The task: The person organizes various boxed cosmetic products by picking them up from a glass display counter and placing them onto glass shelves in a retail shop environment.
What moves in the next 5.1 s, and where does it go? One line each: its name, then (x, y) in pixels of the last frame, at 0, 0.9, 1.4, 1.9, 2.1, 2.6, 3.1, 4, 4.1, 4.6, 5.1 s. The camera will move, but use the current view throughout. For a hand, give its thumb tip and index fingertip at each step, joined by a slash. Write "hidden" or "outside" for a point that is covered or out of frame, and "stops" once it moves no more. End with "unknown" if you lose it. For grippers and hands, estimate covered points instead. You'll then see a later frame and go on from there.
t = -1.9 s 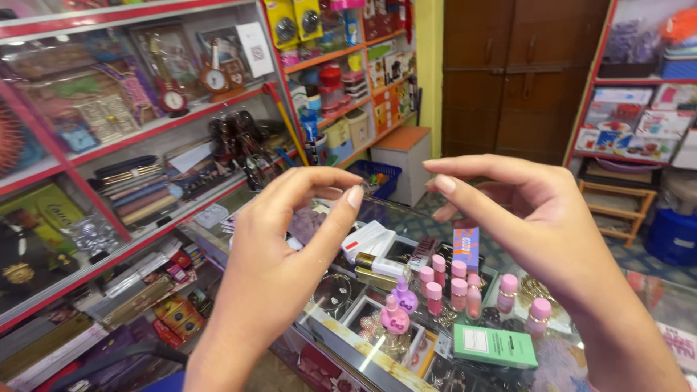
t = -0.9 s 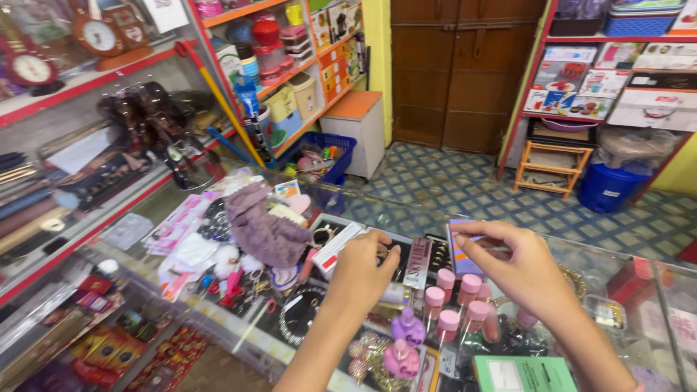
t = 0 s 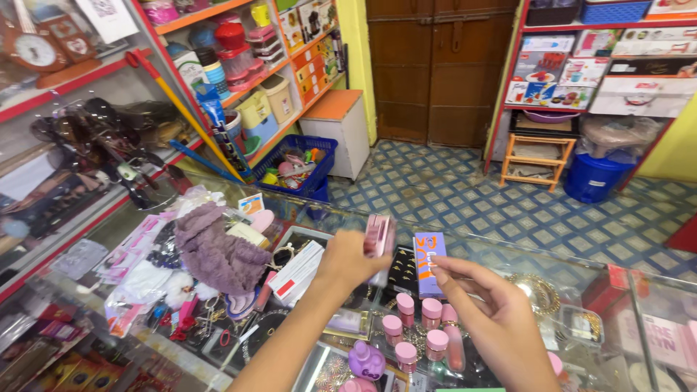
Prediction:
maroon and white Skyline primer box: (379, 244) (313, 345) hidden hidden hidden hidden hidden hidden hidden hidden hidden
left hand: (387, 261)/(369, 256) outside/(263, 333) unknown
right hand: (443, 284)/(437, 264) (314, 363)/(283, 332) unknown

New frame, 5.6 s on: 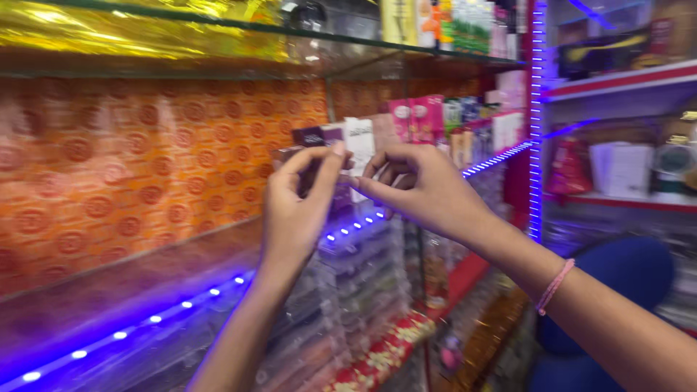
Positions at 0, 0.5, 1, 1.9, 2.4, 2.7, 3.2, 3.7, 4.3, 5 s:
left hand: (337, 152)/(348, 156) (532, 197)/(550, 203) unknown
right hand: (360, 185)/(370, 186) (556, 234)/(566, 235) unknown

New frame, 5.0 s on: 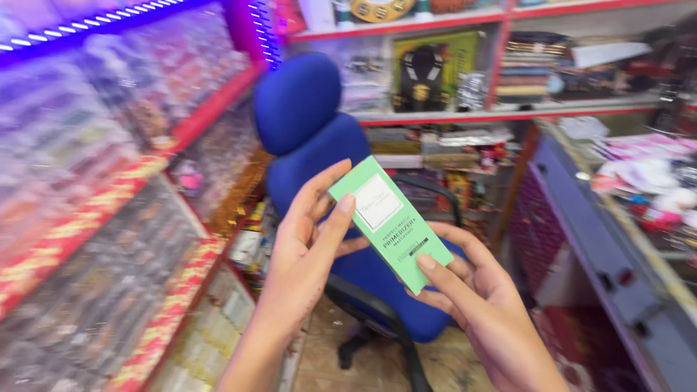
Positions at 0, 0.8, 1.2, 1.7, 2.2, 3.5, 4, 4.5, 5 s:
mint green primer box: (390, 224) outside outside outside outside outside outside outside outside
left hand: (347, 200)/(349, 165) outside outside outside outside outside outside outside outside
right hand: (428, 261)/(422, 231) (78, 115)/(86, 79) outside outside outside outside outside outside outside

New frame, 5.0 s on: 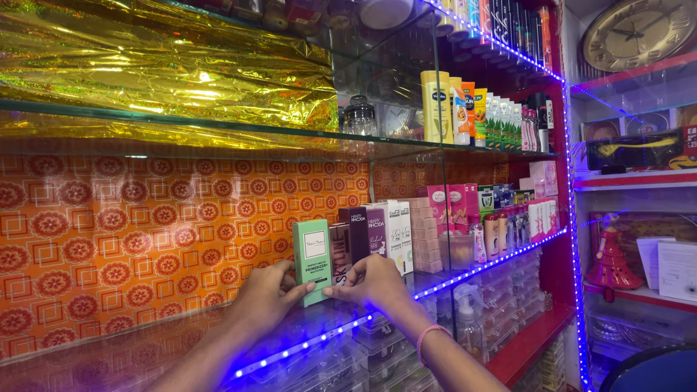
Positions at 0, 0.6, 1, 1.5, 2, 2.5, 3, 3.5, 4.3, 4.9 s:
mint green primer box: (314, 261) (317, 263) (316, 263) (319, 264) (337, 263) stops
left hand: (313, 287)/(301, 276) (314, 286)/(303, 283) (315, 289)/(303, 268) (322, 292)/(301, 262) (340, 237)/(321, 211) (573, 282)/(559, 256) unknown
right hand: (328, 296)/(354, 297) (332, 296)/(356, 297) (331, 298)/(354, 296) (334, 297)/(354, 297) (373, 272)/(387, 276) (558, 303)/(563, 304) unknown

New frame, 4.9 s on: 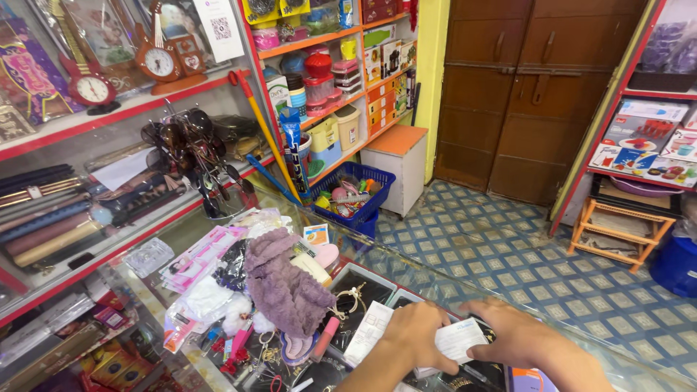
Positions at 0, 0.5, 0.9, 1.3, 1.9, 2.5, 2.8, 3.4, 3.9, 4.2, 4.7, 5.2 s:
white box with red label: (455, 342) (453, 359) (453, 359) (453, 359) (453, 359) (453, 359) hidden hidden hidden hidden hidden hidden
lavender and orange primer box: (530, 381) (530, 381) (530, 381) (536, 350) (532, 328) outside outside hidden hidden hidden hidden hidden
left hand: (450, 371)/(443, 336) (438, 338)/(421, 308) (480, 307)/(473, 313) (527, 300)/(508, 335) (500, 294)/(492, 297) (351, 358)/(358, 331) outside unknown
right hand: (472, 359)/(458, 306) (497, 331)/(490, 286) (529, 313)/(533, 291) (526, 329)/(539, 340) (539, 301)/(518, 292) (403, 367)/(380, 321) outside/(199, 382) unknown

